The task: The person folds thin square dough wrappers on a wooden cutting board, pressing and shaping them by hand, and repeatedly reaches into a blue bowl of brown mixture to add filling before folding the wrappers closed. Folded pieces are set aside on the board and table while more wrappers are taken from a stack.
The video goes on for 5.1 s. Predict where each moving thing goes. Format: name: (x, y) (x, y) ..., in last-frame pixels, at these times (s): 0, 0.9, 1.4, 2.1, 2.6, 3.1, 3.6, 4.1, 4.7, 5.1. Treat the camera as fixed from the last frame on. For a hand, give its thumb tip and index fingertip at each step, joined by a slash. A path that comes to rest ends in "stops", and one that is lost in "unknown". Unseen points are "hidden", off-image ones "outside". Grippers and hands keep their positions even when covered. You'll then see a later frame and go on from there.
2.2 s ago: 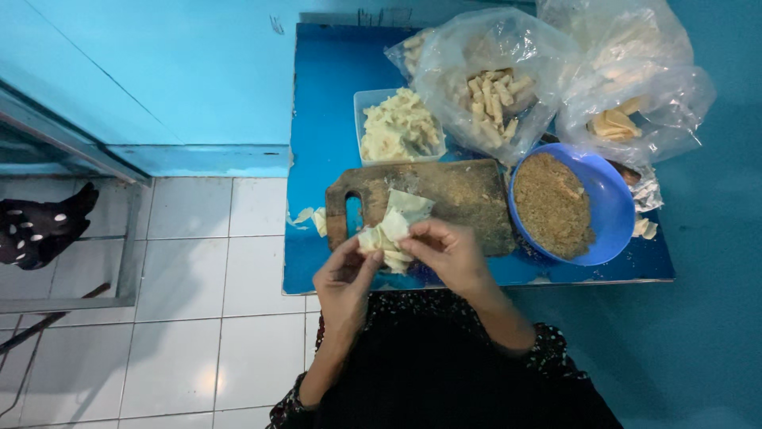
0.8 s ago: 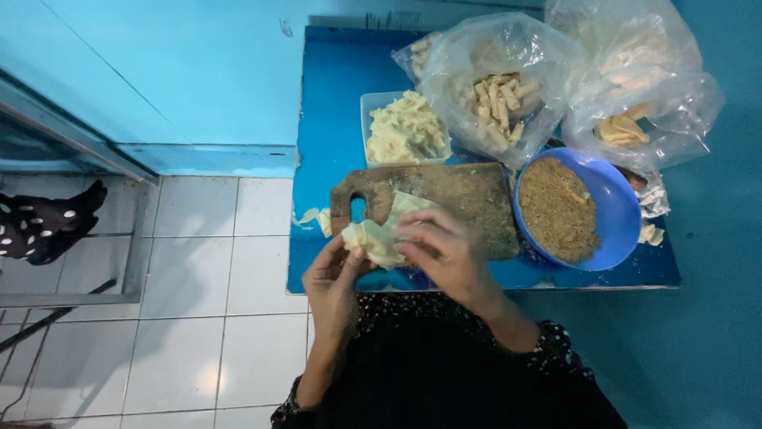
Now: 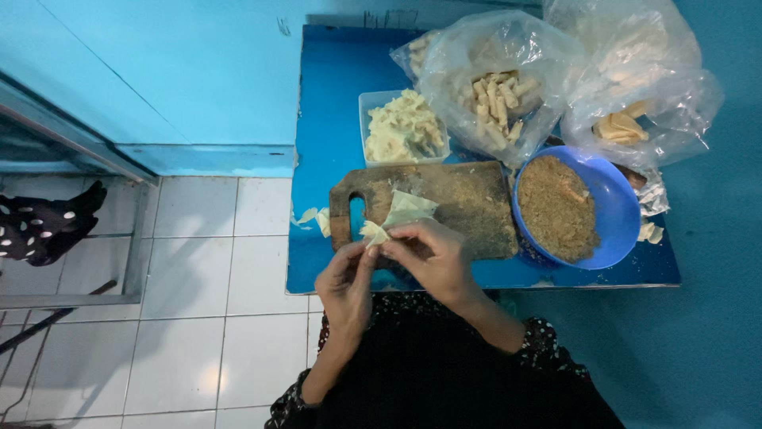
stack of pale dough wrappers: (375, 236) (382, 244) (363, 243) (323, 248) stops
left hand: (373, 251)/(374, 242) (379, 249)/(372, 231) (356, 248)/(342, 230) (324, 255)/(321, 241) (421, 253)/(413, 235) (420, 250)/(412, 236) (422, 246)/(414, 231) (421, 253)/(414, 236) (415, 251)/(410, 238) (411, 258)/(404, 247)
right hand: (393, 245)/(397, 230) (400, 248)/(398, 241) (435, 217)/(423, 211) (417, 257)/(411, 247) (433, 210)/(419, 189) (407, 159)/(407, 151) (416, 166)/(407, 139) (444, 210)/(401, 205) (441, 244)/(429, 208) (543, 221)/(533, 193)

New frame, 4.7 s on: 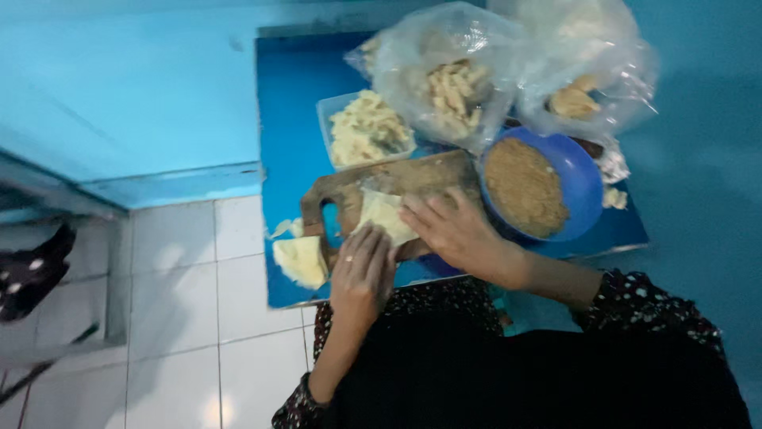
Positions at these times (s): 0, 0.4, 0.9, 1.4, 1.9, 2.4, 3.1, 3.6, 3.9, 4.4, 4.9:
left hand: (392, 250)/(385, 237) (389, 257)/(380, 247) (366, 251)/(358, 245) (367, 249)/(356, 244) (382, 250)/(375, 242) (382, 245)/(375, 233) (375, 261)/(376, 243) (375, 263)/(375, 242) (377, 254)/(376, 241) (376, 238)/(368, 230) (373, 229)/(363, 223)
right hand: (417, 239)/(400, 205) (511, 202)/(498, 177) (501, 197)/(512, 174) (394, 239)/(386, 224) (419, 235)/(416, 222) (416, 238)/(419, 214) (410, 253)/(400, 226) (405, 236)/(411, 225) (395, 255)/(397, 235) (395, 233)/(392, 210) (396, 232)/(392, 223)

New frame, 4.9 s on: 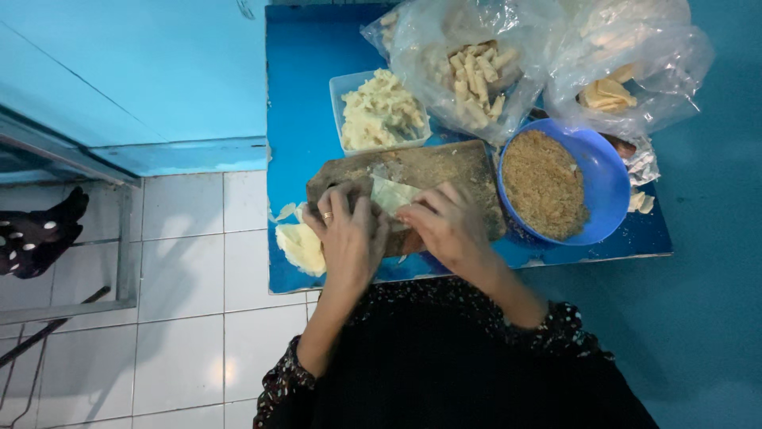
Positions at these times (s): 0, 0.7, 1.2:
left hand: (382, 217)/(371, 209) (385, 217)/(376, 210) (380, 219)/(371, 190)
right hand: (406, 222)/(402, 212) (403, 217)/(405, 207) (399, 201)/(400, 190)

